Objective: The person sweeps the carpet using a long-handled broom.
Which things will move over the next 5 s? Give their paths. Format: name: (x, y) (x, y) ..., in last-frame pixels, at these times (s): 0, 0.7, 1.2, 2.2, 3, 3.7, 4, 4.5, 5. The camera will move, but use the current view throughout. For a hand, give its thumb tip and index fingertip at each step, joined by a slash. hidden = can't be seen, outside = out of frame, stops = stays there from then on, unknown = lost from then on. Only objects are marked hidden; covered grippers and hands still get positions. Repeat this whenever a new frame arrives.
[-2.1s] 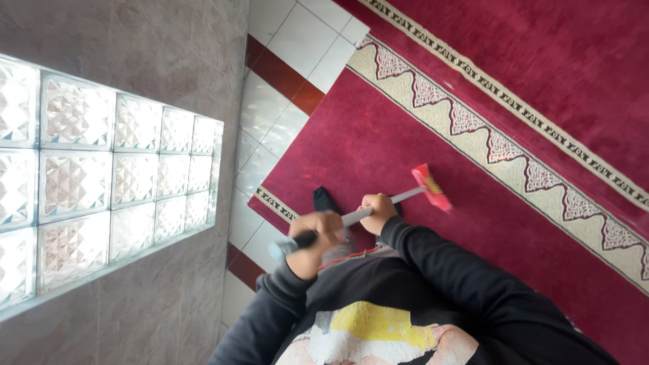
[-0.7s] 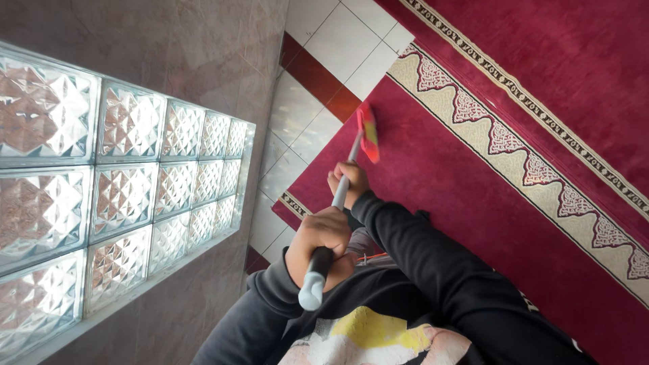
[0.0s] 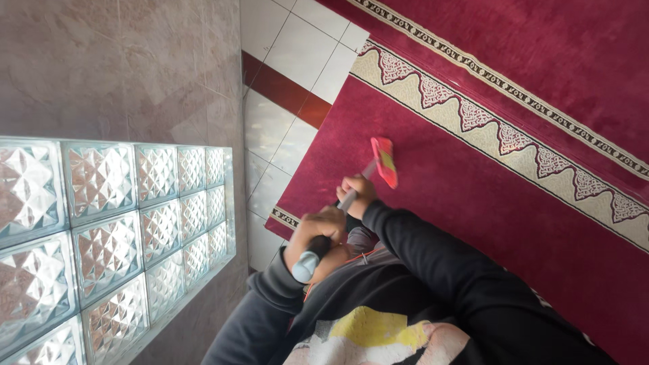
long-handled broom with pink head: (352, 196) (416, 112) (488, 17) outside outside outside outside outside outside
left hand: (347, 249)/(323, 244) (460, 167)/(439, 162) outside outside outside outside outside outside outside
right hand: (338, 189)/(349, 192) (379, 120)/(393, 123) (429, 50)/(441, 58) (372, 4)/(383, 7) outside outside outside outside outside

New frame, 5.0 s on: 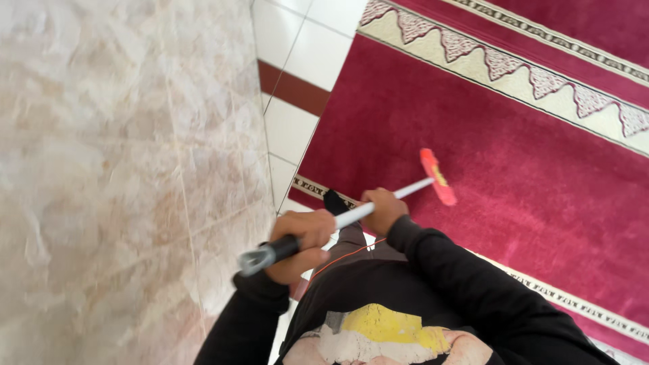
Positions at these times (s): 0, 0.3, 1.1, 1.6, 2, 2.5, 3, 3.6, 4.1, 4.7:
long-handled broom with pink head: (367, 209) (408, 172) (437, 81) (428, 78) (392, 35) outside outside (599, 180) (588, 256) outside
left hand: (324, 255)/(296, 252) (405, 206)/(382, 205) (503, 104)/(482, 101) (439, 68)/(410, 76) (426, 43)/(398, 34) outside outside outside outside outside
right hand: (358, 208)/(366, 209) (393, 170)/(402, 171) (397, 103)/(410, 103) (399, 107)/(409, 108) (361, 70)/(375, 71) (330, 35)/(343, 38) (408, 40)/(425, 55) (542, 179)/(542, 190) (585, 245)/(581, 248) outside

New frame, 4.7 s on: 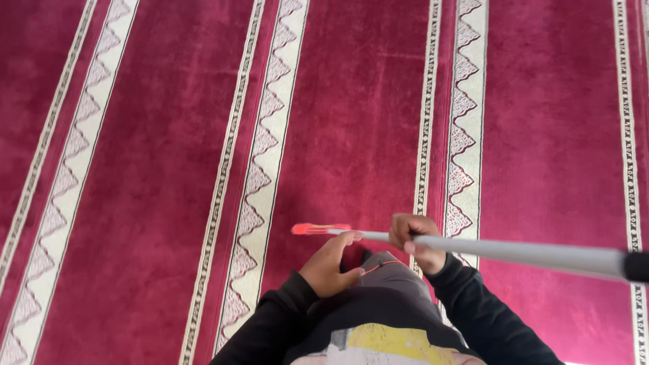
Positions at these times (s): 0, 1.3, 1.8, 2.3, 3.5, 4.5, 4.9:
long-handled broom with pink head: (418, 241) outside outside outside outside outside outside
left hand: (361, 272)/(360, 235) outside outside outside outside outside outside
right hand: (406, 244)/(411, 242) outside outside outside outside outside outside

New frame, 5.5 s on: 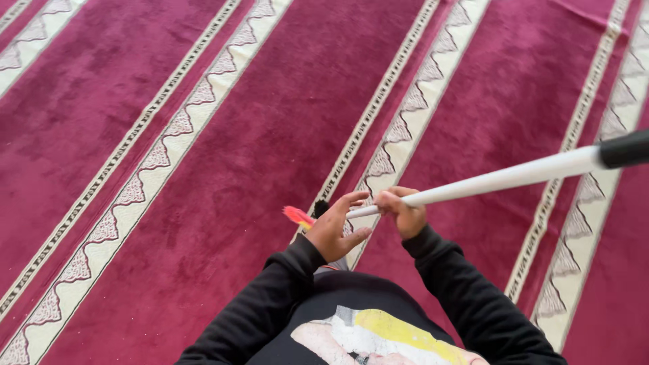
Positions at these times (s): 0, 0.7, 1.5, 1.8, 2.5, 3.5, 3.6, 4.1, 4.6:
long-handled broom with pink head: (396, 204) (350, 82) (342, 108) (329, 144) (311, 196) (286, 259) (280, 258) (325, 153) (318, 65)
left hand: (368, 234)/(366, 196) (329, 51)/(331, 76) (350, 73)/(354, 89) (365, 116)/(363, 142) (327, 208)/(334, 230) (290, 264)/(301, 281) (277, 262)/(291, 284) (307, 165)/(320, 173) (325, 30)/(324, 43)
right hand: (388, 194)/(382, 207) (349, 113)/(359, 109) (337, 141)/(345, 137) (334, 175)/(338, 167) (317, 212)/(321, 197) (298, 262)/(293, 257) (298, 262)/(291, 257) (336, 165)/(338, 154) (319, 96)/(325, 89)

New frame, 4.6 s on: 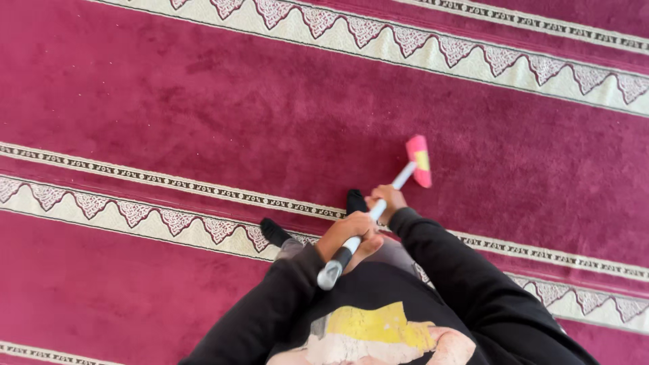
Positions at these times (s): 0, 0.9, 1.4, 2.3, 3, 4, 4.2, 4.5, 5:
long-handled broom with pink head: (379, 207) (301, 204) (261, 208) (218, 194) (166, 147) (91, 208) (15, 217) (45, 217) outside
left hand: (381, 241)/(365, 243) (309, 282)/(283, 280) (263, 251)/(238, 269) (162, 234)/(149, 256) (92, 154)/(85, 182) outside outside outside outside
right hand: (367, 198)/(377, 202) (293, 196)/(305, 199) (260, 200)/(273, 199) (240, 187)/(252, 186) (195, 153)/(207, 150) (142, 208)/(151, 204) (80, 213)/(91, 209) (110, 214)/(115, 213) (66, 216)/(73, 215)

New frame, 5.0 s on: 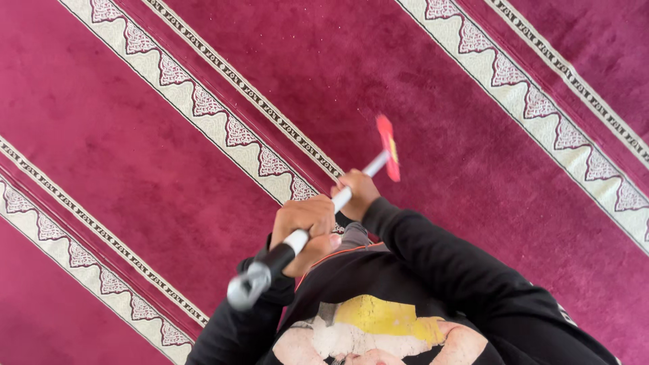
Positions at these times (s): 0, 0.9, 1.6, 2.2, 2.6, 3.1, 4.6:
long-handled broom with pink head: (344, 197) (374, 175) (354, 88) (308, 113) (264, 121) (283, 131) (240, 117)
left hand: (335, 244)/(307, 245) (359, 188)/(340, 193) (337, 80)/(320, 93) (265, 111)/(237, 109) (226, 135)/(201, 120) (239, 130)/(221, 131) (219, 178)/(183, 167)
right hand: (334, 192)/(345, 196) (367, 174)/(377, 178) (349, 106)/(361, 109) (312, 127)/(323, 134) (266, 127)/(277, 136) (292, 138)/(300, 145) (242, 113)/(255, 123)

